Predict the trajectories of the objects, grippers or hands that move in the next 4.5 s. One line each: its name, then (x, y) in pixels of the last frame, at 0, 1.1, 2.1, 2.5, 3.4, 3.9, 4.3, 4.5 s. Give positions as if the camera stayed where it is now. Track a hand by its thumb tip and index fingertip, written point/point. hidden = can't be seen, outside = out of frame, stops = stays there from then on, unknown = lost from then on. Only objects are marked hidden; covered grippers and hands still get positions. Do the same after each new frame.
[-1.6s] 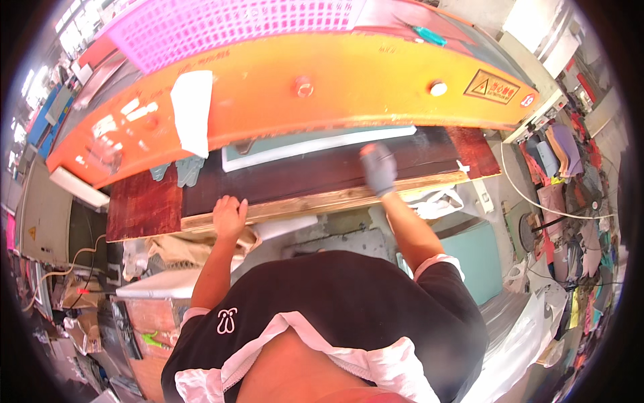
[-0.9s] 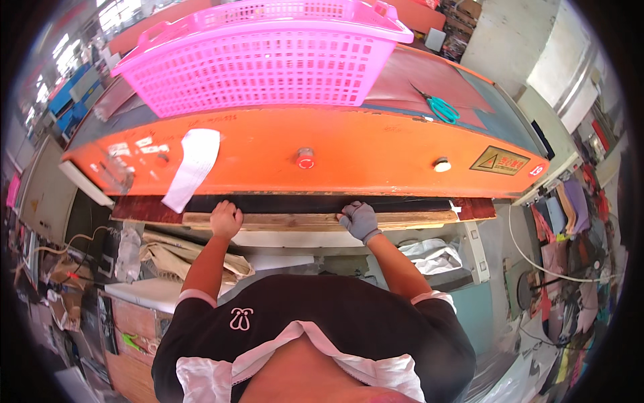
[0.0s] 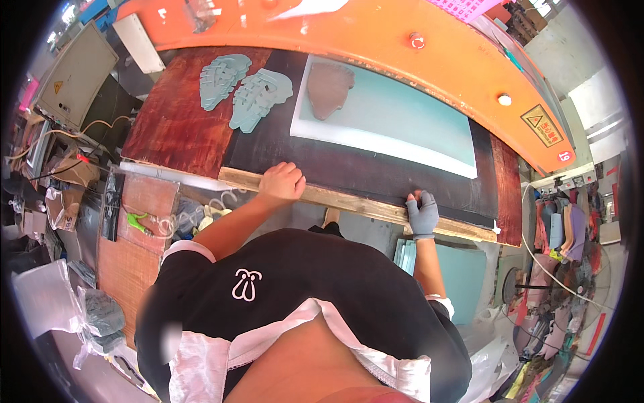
sliding press table with black cutting board: (347, 166) (328, 224) (328, 224) (328, 224) (328, 224) (328, 224) (338, 205) (341, 203)
brown shoe-shaped cutting die: (329, 88) (357, 132) (365, 143) (361, 143) (360, 132) (362, 127) stops
left hand: (303, 178)/(293, 181) (290, 206)/(290, 186) (288, 196)/(289, 175) (286, 191)/(287, 170) unknown
right hand: (408, 193)/(415, 193) (343, 139)/(356, 125) (347, 154)/(371, 136) (375, 232)/(385, 225) (351, 170)/(377, 146) (353, 165)/(378, 139) (381, 238)/(389, 235) (382, 230)/(388, 231)

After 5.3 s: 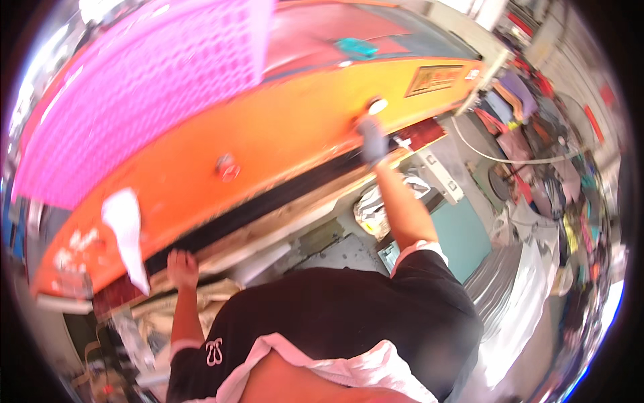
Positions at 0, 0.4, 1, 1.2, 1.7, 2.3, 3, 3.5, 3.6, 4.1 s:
sliding press table with black cutting board: (282, 199) (283, 233) (309, 229) (317, 268) (322, 327) (349, 351) (349, 351) (349, 351) (349, 351) (345, 338)
brown shoe-shaped cutting die: (225, 138) (225, 138) (225, 138) (225, 138) (225, 138) (271, 250) (343, 279) (351, 309) (353, 316) (353, 316)
left hand: (189, 255)/(187, 260) (191, 284)/(189, 289) (201, 292)/(197, 300) (223, 328)/(221, 336) (275, 376)/(273, 383) (297, 333)/(281, 317) (308, 361)/(297, 349) (310, 366)/(299, 356) (310, 367)/(300, 358) (302, 364)/(292, 360)
right hand: (356, 128)/(354, 130) (300, 229)/(310, 229) (314, 241)/(320, 240) (338, 271)/(346, 270) (349, 294)/(356, 274) (263, 281)/(276, 242) (326, 288)/(337, 253) (358, 285)/(364, 258) (392, 312)/(396, 296) (392, 359)/(397, 356)

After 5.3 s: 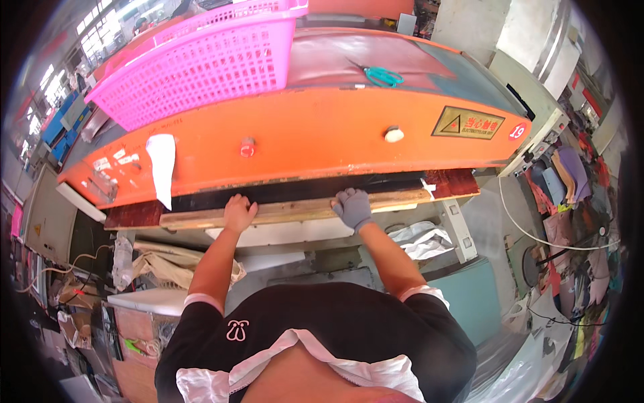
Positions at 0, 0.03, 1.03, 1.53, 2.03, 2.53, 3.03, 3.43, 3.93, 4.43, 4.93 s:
sliding press table with black cutting board: (297, 193) (296, 192) (293, 295) (313, 317) (313, 317) (313, 317) (313, 317) (313, 317) (314, 309) (303, 295) (313, 302)
brown shoe-shaped cutting die: (294, 143) (294, 143) (294, 143) (307, 234) (326, 222) (362, 222) stops
left hand: (255, 206)/(247, 209) (255, 204)/(246, 207) (274, 338)/(265, 337) (288, 309)/(282, 284) (286, 307)/(283, 285) (283, 304)/(280, 281) (284, 303)/(281, 280) (274, 322)/(269, 301) (270, 307)/(264, 285) (282, 344)/(272, 345) (262, 330)/(256, 333)
right hand: (333, 203)/(340, 201) (332, 201)/(340, 199) (360, 315)/(369, 312) (282, 258)/(304, 228) (306, 231)/(322, 215) (339, 243)/(358, 219) (347, 235)/(351, 230) (380, 317)/(387, 311) (374, 332)/(377, 331) (398, 283)/(393, 281) (338, 324)/(347, 314)

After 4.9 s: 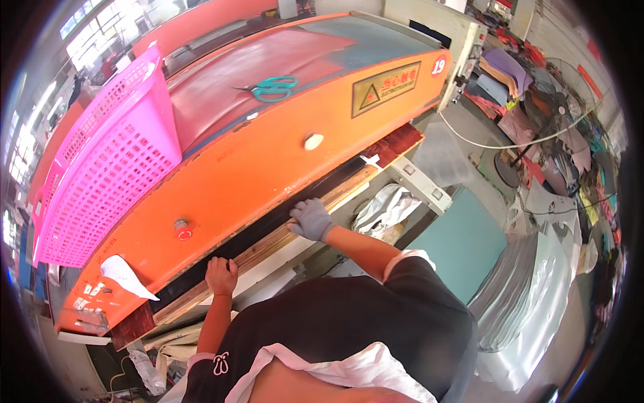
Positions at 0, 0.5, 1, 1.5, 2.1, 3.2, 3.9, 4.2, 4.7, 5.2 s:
sliding press table with black cutting board: (267, 222) (254, 217) (291, 283) (331, 366) stops
brown shoe-shaped cutting die: (292, 156) (292, 156) (292, 156) (345, 212) (356, 246) (454, 241) stops
large teal sheet: (230, 177) (230, 177) (230, 177) (230, 177) (277, 273) (282, 288) (279, 312) (278, 320) (270, 344) (277, 349)
bunch of teal cut shoe pieces: hidden hidden hidden hidden hidden hidden hidden (256, 391) (244, 307) (246, 342)
left hand: (230, 260)/(226, 264) (229, 254)/(223, 260) (295, 333)/(285, 336) (318, 347)/(306, 335) (328, 350)/(308, 333) (254, 399)/outside outside/(269, 401) outside/(263, 398) outside (297, 401)/(308, 391)
right hand: (289, 225)/(296, 217) (287, 218)/(294, 213) (354, 279)/(361, 279) (342, 278)/(353, 241) (355, 285)/(360, 248) (384, 321)/(375, 295) (299, 399)/(278, 385) outside/(251, 385) (237, 269)/(241, 272) (268, 353)/(264, 342)

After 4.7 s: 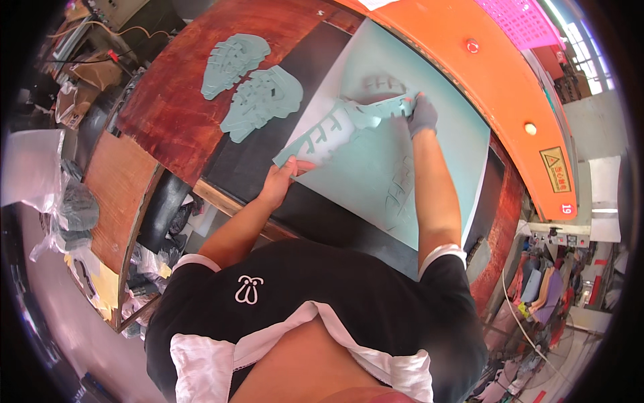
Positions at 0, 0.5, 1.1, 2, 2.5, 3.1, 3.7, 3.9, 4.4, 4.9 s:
large teal sheet: (402, 141) (399, 148) (402, 144) (390, 140) (401, 153) (403, 151) (406, 150) (407, 156) (428, 169) (418, 171)
bunch of teal cut shoe pieces: (380, 109) (396, 119) (350, 169) (446, 89) (397, 181) (402, 179) (519, 138) (492, 188) (434, 226) (469, 179)
left hand: (289, 157)/(298, 177) (319, 189)/(329, 194) (338, 178)/(350, 186) (327, 194)/(334, 200) (366, 215)/(374, 217) (364, 214)/(371, 215) (360, 217)/(367, 215) (376, 233)/(383, 236) (410, 239)/(418, 248) (399, 242)/(402, 242)
right hand: (423, 97)/(413, 100) (395, 142)/(397, 135) (346, 197)/(353, 176) (474, 98)/(470, 101) (386, 219)/(388, 203) (422, 178)/(416, 177) (528, 146)/(520, 142) (477, 203)/(480, 197) (420, 258)/(432, 237) (490, 181)/(480, 181)

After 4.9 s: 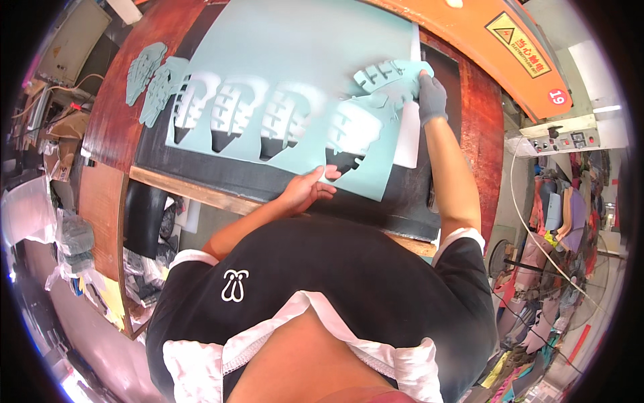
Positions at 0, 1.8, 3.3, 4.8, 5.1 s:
large teal sheet: (302, 86) (286, 95) (242, 51) (288, 92) (284, 83)
white backing sheet: (408, 136) (408, 136) hidden (282, 120) (280, 113)
bunch of teal cut shoe pieces: (392, 79) (431, 66) (164, 83) stops
left hand: (321, 168)/(333, 169) (347, 186)/(343, 177) (204, 147)/(198, 130) (194, 84)/(196, 75) (183, 88)/(195, 82)
right hand: (418, 72)/(410, 77) (467, 67)/(456, 62) (172, 111)/(168, 93) (421, 135)/(429, 148) (421, 141)/(427, 152)

